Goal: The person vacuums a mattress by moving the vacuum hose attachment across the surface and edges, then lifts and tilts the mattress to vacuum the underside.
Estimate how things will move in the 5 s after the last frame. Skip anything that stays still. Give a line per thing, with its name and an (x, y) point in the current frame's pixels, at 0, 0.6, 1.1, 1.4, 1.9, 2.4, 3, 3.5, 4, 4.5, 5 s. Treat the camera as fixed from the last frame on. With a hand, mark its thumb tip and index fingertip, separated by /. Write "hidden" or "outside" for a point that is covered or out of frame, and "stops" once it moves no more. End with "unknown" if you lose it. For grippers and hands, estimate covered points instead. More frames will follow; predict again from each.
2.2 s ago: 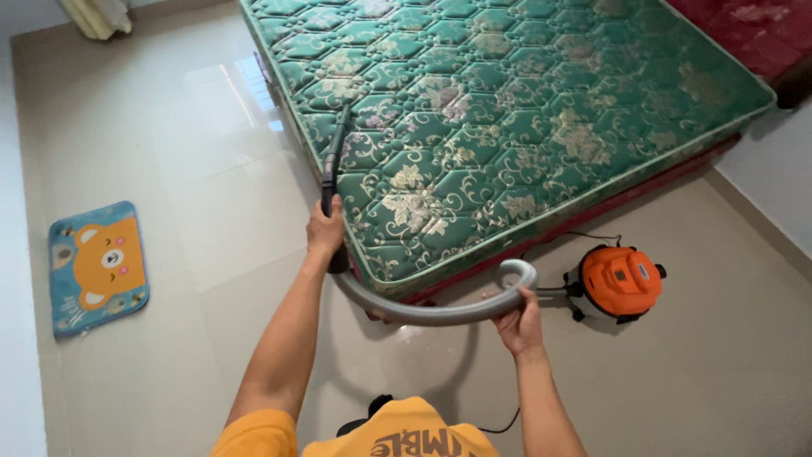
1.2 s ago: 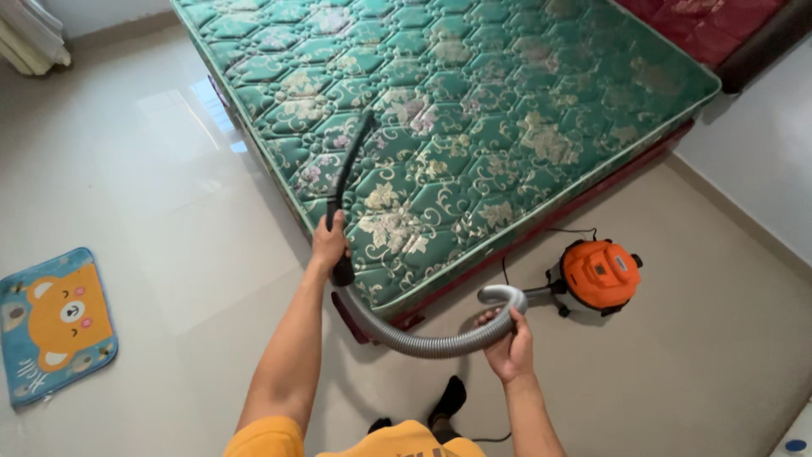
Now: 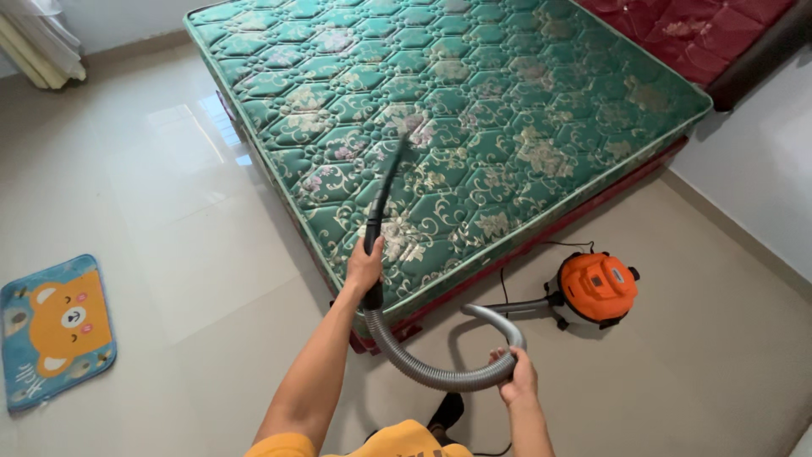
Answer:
black vacuum wand with crevice nozzle: (378, 216) (386, 224) (391, 225) (391, 229) (365, 233) (342, 244) (344, 263) (364, 274) (382, 272) (379, 216) (336, 247)
grey ribbed vacuum hose: (488, 376) (485, 388) (489, 390) (491, 393) (487, 386) (474, 387) (464, 398) (474, 407) (473, 406) (491, 375) (435, 395)
left hand: (381, 239)/(377, 246) (387, 256)/(379, 256) (393, 259)/(386, 263) (394, 257)/(382, 257) (364, 263)/(363, 270) (343, 276)/(344, 285) (345, 305)/(345, 313) (361, 318)/(361, 327) (378, 316)/(374, 320) (378, 238)/(373, 244) (322, 278)/(322, 284)
right hand: (513, 346)/(506, 346) (507, 354)/(499, 354) (514, 357)/(508, 357) (517, 358)/(512, 358) (520, 338)/(512, 340) (501, 338)/(495, 342) (493, 341)/(490, 345) (500, 343)/(496, 345) (498, 345)/(495, 346) (524, 352)/(509, 354) (467, 350)/(461, 352)

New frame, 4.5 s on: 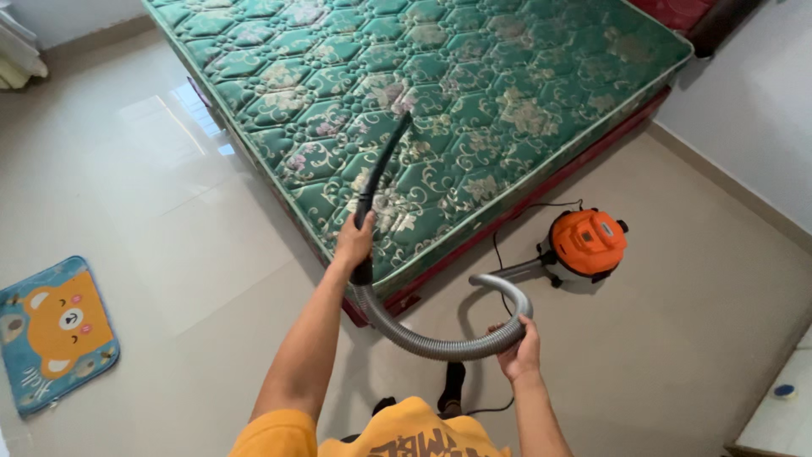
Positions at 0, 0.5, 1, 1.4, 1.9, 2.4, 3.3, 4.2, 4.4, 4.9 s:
black vacuum wand with crevice nozzle: (369, 193) (328, 226) (377, 182) (353, 228) (397, 195) (479, 204) (528, 192) (545, 235) (551, 239) (568, 238)
grey ribbed vacuum hose: (492, 343) (438, 367) (484, 357) (452, 371) (396, 329) (440, 342) (404, 333) (426, 341) (430, 343) (448, 351)
orange vacuum cleaner canister: (587, 244) (587, 244) (587, 244) (587, 244) (587, 244) (587, 244) (578, 231) (510, 265) (512, 270) (517, 270)
left hand: (370, 215)/(366, 222) (316, 258)/(317, 265) (377, 200)/(372, 211) (341, 266)/(340, 272) (395, 214)/(393, 225) (456, 248)/(479, 264) (365, 363)/(364, 353) (384, 334)/(379, 321) (388, 337)/(384, 321) (408, 348)/(402, 333)
right hand: (524, 318)/(509, 321) (468, 321)/(462, 323) (508, 334)/(505, 334) (482, 320)/(476, 323) (435, 303)/(436, 291) (471, 246)/(475, 246) (531, 246)/(555, 213) (559, 314)/(586, 279) (566, 318)/(593, 285) (585, 316)/(610, 281)

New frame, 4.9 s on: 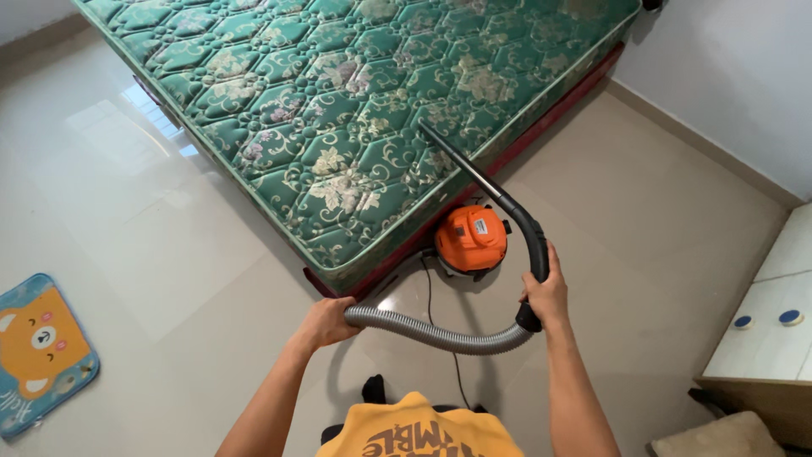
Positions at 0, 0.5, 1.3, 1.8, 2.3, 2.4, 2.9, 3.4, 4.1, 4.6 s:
black vacuum wand with crevice nozzle: (506, 203) (529, 202) (515, 200) (535, 203) (536, 197) (551, 199) (541, 214) (573, 208) (597, 236) (577, 209)
grey ribbed vacuum hose: (401, 325) (445, 337) (418, 315) (418, 308) (421, 307) (418, 302) (420, 308) (413, 310) (464, 285) (436, 257)
orange vacuum cleaner canister: (471, 240) (471, 240) (471, 240) (471, 240) (471, 240) (471, 240) (471, 240) (471, 240) (481, 258) (474, 277)
left hand: (361, 326)/(354, 313) (411, 345)/(403, 332) (376, 318)/(370, 304) (372, 306)/(370, 293) (375, 302)/(371, 289) (373, 301)/(369, 289) (364, 293)/(364, 276) (343, 311)/(342, 296) (420, 286)/(404, 276) (395, 261)/(394, 248)
right hand: (527, 276)/(548, 240) (570, 268)/(580, 228) (534, 264)/(554, 227) (544, 268)/(569, 237) (551, 269)/(574, 238) (554, 265)/(582, 237) (572, 290)/(590, 254) (589, 279)/(613, 249) (637, 299)/(647, 263) (604, 280)/(621, 247)

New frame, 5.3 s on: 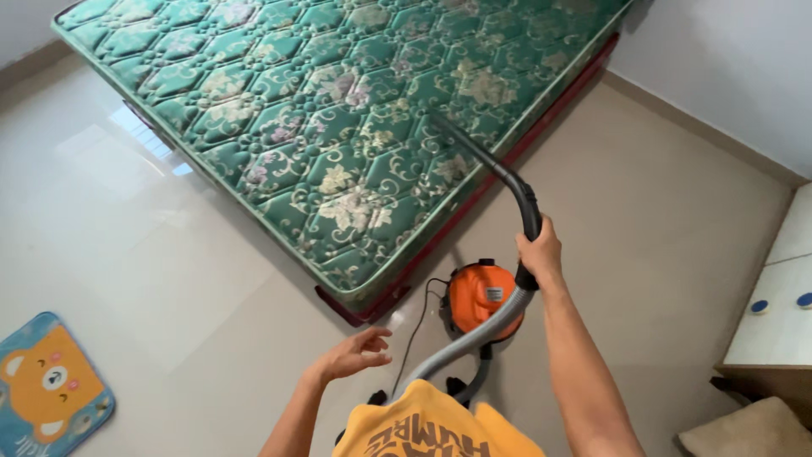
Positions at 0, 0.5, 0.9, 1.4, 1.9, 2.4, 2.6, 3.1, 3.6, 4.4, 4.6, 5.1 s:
black vacuum wand with crevice nozzle: (510, 179) (437, 174) (418, 160) (368, 121) (353, 97) (317, 61) (301, 44) (285, 72) (265, 84) (189, 6) outside (328, 35)
grey ribbed vacuum hose: (438, 361) (360, 322) (333, 298) (328, 269) (342, 224) (299, 171) (254, 158) (260, 179) (232, 200) (169, 122) (296, 219) (382, 302)
left hand: (388, 363)/(389, 339) (345, 278)/(345, 260) (293, 225)/(312, 223) (265, 193)/(281, 170) (296, 88)/(331, 71) (318, 71)/(331, 56) (304, 47)/(312, 31) (268, 91)/(280, 77) (245, 102)/(263, 117) (185, 15)/(195, 38) (192, 7)/(201, 36) (297, 115)/(300, 102)
right hand: (519, 236)/(533, 215) (448, 228)/(460, 204) (402, 199)/(414, 187) (366, 165)/(373, 156) (344, 134)/(355, 124) (302, 109)/(301, 116) (280, 89)/(271, 106) (243, 121)/(248, 130) (256, 117)/(263, 127) (297, 227)/(296, 252) (295, 220)/(281, 209) (422, 329)/(415, 317)

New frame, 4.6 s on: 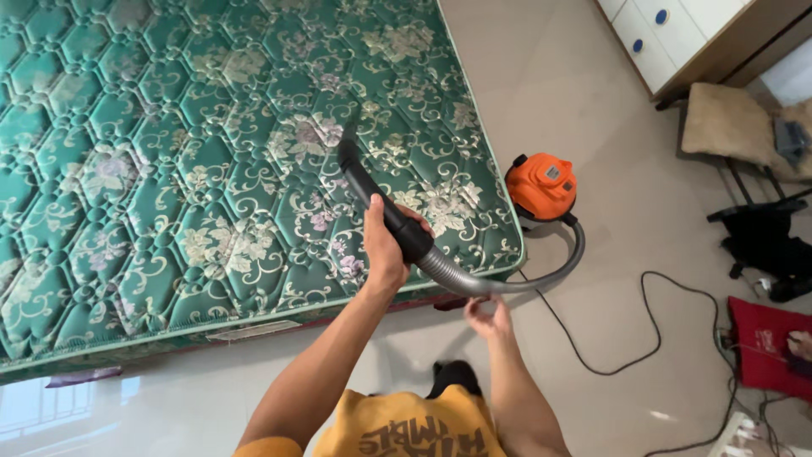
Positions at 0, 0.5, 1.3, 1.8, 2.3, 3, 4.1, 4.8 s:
black vacuum wand with crevice nozzle: (363, 184) (452, 111) (479, 83) (451, 103) (449, 122) (443, 128) (457, 140) (418, 247)
grey ribbed vacuum hose: (488, 287) (597, 269) (617, 86) (605, 135) (610, 168) (606, 148) (595, 285) (568, 411)
orange vacuum cleaner canister: (542, 187) (542, 187) (539, 187) (524, 170) (525, 175) (532, 190) (527, 242) (530, 255)
left hand: (370, 196)/(402, 212) (503, 196)/(489, 186) (541, 151)/(525, 141) (501, 164)/(487, 158) (491, 178)/(477, 172) (488, 180)/(473, 175) (480, 191)/(470, 184) (446, 297)/(434, 302)
right hand: (491, 287)/(462, 296) (656, 250)/(638, 250) (650, 29)/(641, 36) (623, 75)/(617, 79) (635, 114)/(630, 119) (634, 94)/(630, 99) (608, 236)/(597, 239) (551, 366)/(531, 331)

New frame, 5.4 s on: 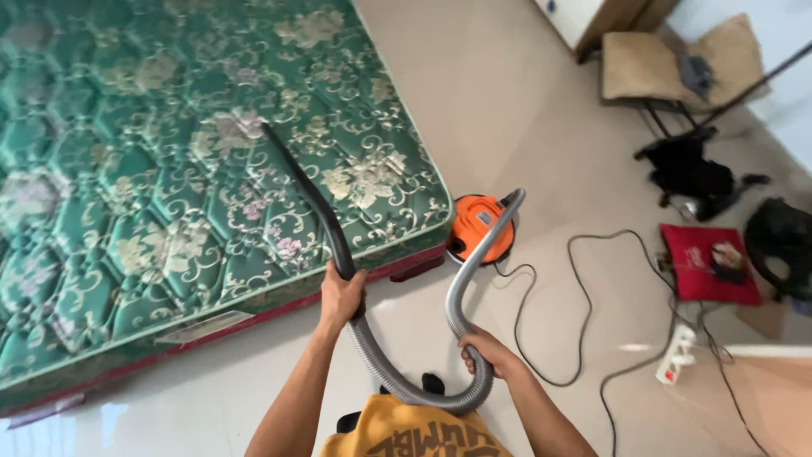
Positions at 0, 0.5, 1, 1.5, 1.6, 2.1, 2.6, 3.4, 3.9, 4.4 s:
black vacuum wand with crevice nozzle: (324, 212) (300, 190) (403, 182) (442, 181) (441, 179) (388, 226) (366, 250) (377, 257) (343, 287) (310, 416)
grey ribbed vacuum hose: (477, 387) (546, 316) (627, 287) (581, 250) (560, 264) (566, 359) (566, 414) (657, 393) (502, 375) (530, 437)
orange vacuum cleaner canister: (481, 230) (482, 241) (503, 250) (523, 225) (520, 215) (497, 210) (497, 273) (467, 334) (463, 363) (457, 407)
left hand: (360, 268)/(345, 263) (334, 236)/(328, 237) (422, 257)/(414, 252) (471, 253)/(460, 245) (468, 257)/(456, 250) (420, 303)/(410, 299) (388, 336)/(377, 326) (404, 336)/(392, 330) (373, 369)/(360, 356) outside
right hand: (462, 342)/(459, 333) (629, 296)/(606, 290) (710, 224)/(699, 227) (594, 137)/(586, 143) (535, 163)/(532, 167) (525, 308)/(512, 276) (527, 357)/(516, 329) (744, 333)/(773, 333) (474, 284)/(467, 254) (490, 372)/(486, 339)

